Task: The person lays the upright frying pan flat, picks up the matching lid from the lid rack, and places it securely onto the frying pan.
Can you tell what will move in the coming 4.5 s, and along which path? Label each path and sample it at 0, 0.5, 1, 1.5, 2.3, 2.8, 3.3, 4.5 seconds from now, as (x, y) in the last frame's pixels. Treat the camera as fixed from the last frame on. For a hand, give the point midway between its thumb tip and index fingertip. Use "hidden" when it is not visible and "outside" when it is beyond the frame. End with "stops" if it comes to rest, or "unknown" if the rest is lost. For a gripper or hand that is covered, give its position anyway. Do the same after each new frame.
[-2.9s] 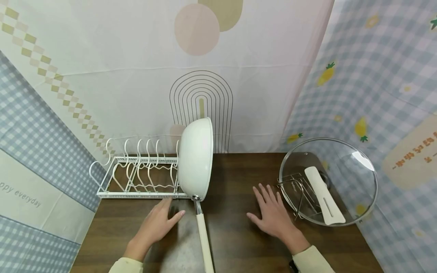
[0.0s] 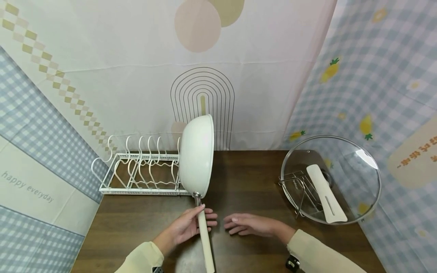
right hand: (230, 220) (222, 227) (215, 232) (209, 237) (204, 244) (201, 246) (202, 247) (202, 253)

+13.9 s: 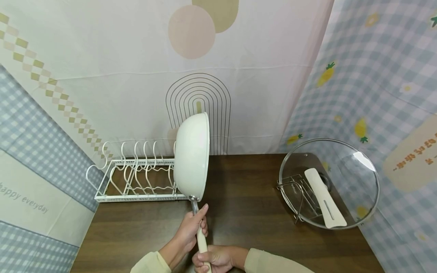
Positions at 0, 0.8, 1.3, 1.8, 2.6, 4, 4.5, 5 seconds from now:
white frying pan with cream handle: (193, 158) (191, 156) (190, 154) (189, 151) (187, 147) (185, 129) (191, 125) (193, 122)
left hand: (207, 213) (206, 213) (206, 212) (205, 211) (204, 209) (206, 199) (211, 198) (216, 194)
right hand: (203, 259) (202, 260) (203, 259) (203, 258) (202, 256) (203, 250) (207, 249) (212, 248)

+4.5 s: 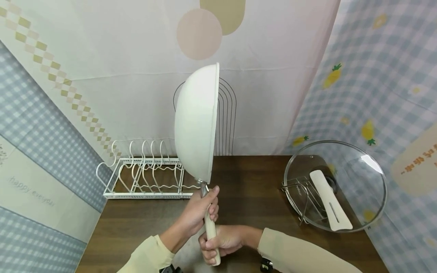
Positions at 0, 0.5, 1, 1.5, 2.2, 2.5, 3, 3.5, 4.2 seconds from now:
white frying pan with cream handle: (197, 125) (199, 123) (202, 121) (204, 122) (207, 123) (210, 125) (211, 126) (214, 129) (223, 135)
left hand: (216, 196) (220, 193) (225, 191) (229, 191) (231, 193) stops
right hand: (211, 246) (216, 246) (222, 243) (228, 242) (230, 242) (229, 243) (230, 243) (231, 245) (230, 248)

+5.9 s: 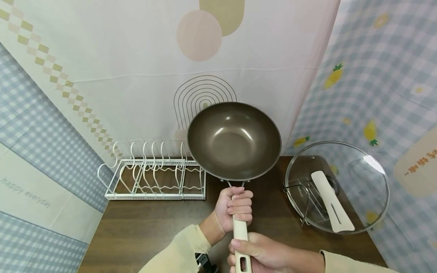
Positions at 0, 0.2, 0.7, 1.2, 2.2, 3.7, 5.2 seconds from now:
white frying pan with cream handle: (234, 145) (234, 146) (234, 146) (235, 145) (237, 147) (239, 151) (238, 153)
right hand: (235, 247) (235, 248) (236, 249) (237, 252) (251, 265) (272, 182) (288, 127)

